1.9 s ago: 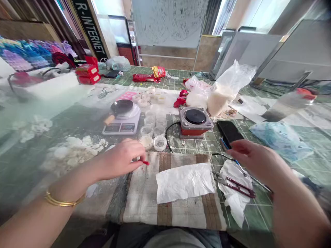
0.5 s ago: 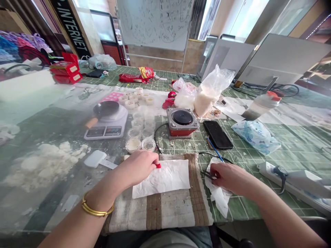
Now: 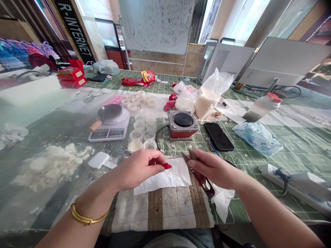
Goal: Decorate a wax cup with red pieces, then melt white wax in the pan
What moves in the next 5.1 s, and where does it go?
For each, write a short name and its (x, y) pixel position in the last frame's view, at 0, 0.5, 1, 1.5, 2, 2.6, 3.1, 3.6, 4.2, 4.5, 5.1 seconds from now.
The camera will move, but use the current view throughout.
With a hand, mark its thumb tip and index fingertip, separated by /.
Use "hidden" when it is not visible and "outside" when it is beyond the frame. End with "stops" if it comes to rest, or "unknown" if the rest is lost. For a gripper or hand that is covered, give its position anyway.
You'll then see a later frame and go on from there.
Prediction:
red flower petal: (167, 166) (167, 154) (170, 159) (168, 171) (172, 163) (171, 164) (170, 161) (168, 162) (168, 165) stops
dark red thread snips: (199, 176) (190, 147) (185, 153) (185, 158) (185, 156) (183, 163) (181, 159) (179, 161) (176, 165) stops
left hand: (167, 166)/(167, 169) (168, 156)/(169, 156) (171, 161)/(172, 161) (171, 167)/(168, 170) (173, 164)/(171, 162) (172, 167)/(169, 164) (172, 162)/(173, 162) (169, 165)/(168, 165) (170, 169)/(168, 171) stops
right hand: (189, 163)/(195, 169) (182, 144)/(182, 146) (173, 160)/(175, 162) (174, 170)/(171, 165) (174, 161)/(178, 165) (174, 169)/(173, 165) (175, 165)/(175, 159) (175, 172)/(177, 166) (170, 175)/(179, 174) stops

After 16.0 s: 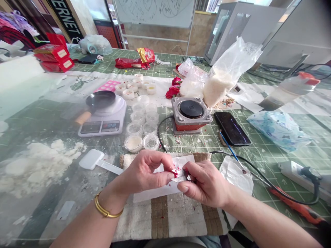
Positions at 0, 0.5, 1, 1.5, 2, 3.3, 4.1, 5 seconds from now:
red flower petal: (174, 174) (174, 173) (174, 175) (172, 174) (173, 174) hidden hidden (179, 209)
dark red thread snips: (187, 176) (186, 175) (186, 176) (186, 176) (186, 175) (201, 173) (220, 179) (238, 184)
left hand: (174, 177)/(173, 177) (174, 179)/(172, 178) (173, 177)/(172, 177) (171, 178)/(171, 178) (172, 177)/(171, 179) (182, 184)/(190, 188) (167, 197)/(174, 200) (137, 176)/(135, 165)
right hand: (179, 188)/(191, 184) (179, 183)/(193, 185) (179, 184)/(193, 183) (179, 185)/(193, 185) (179, 184)/(192, 184) (196, 168)/(201, 176) (221, 173)/(213, 174) (238, 165)/(236, 165)

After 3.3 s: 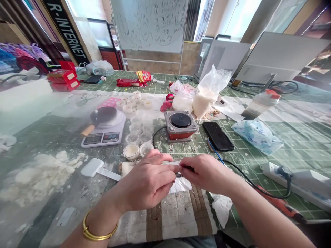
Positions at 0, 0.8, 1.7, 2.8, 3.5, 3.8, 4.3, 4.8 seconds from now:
dark red thread snips: (186, 171) (199, 173) (221, 182) (222, 188) stops
flat white tissue sheet: (173, 183) (173, 183) (173, 183) (161, 182) (151, 181) (139, 174) (116, 143) (114, 146)
left hand: (170, 180)/(177, 183) (158, 190)/(164, 193) (134, 177)/(133, 169) (143, 175)/(140, 177) (133, 177)/(132, 178) (120, 170)/(118, 172) (102, 146)/(101, 142) (108, 155)/(107, 155)
right hand: (183, 168)/(189, 176) (202, 170)/(197, 172) (221, 166)/(220, 167) (181, 167)/(179, 163) (174, 172)/(167, 157) (165, 163)/(158, 149) (143, 137)/(138, 127) (142, 147)/(138, 146)

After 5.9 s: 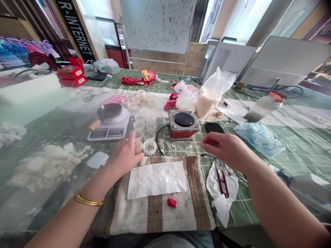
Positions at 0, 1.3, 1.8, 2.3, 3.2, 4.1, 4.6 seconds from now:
small cup of white wax: (137, 147) (170, 161) (170, 165) stops
thin blue paintbrush: hidden (215, 138) (195, 150) (197, 148) (193, 151) (199, 146) (195, 150)
left hand: (142, 151)/(134, 131) (168, 174)/(173, 135) (169, 179)/(174, 138) stops
right hand: (204, 146)/(206, 149) (206, 146)/(209, 140) (190, 159)/(191, 152) (191, 156)/(193, 150) (189, 157)/(189, 153) (193, 154)/(193, 149) (192, 157)/(191, 152)

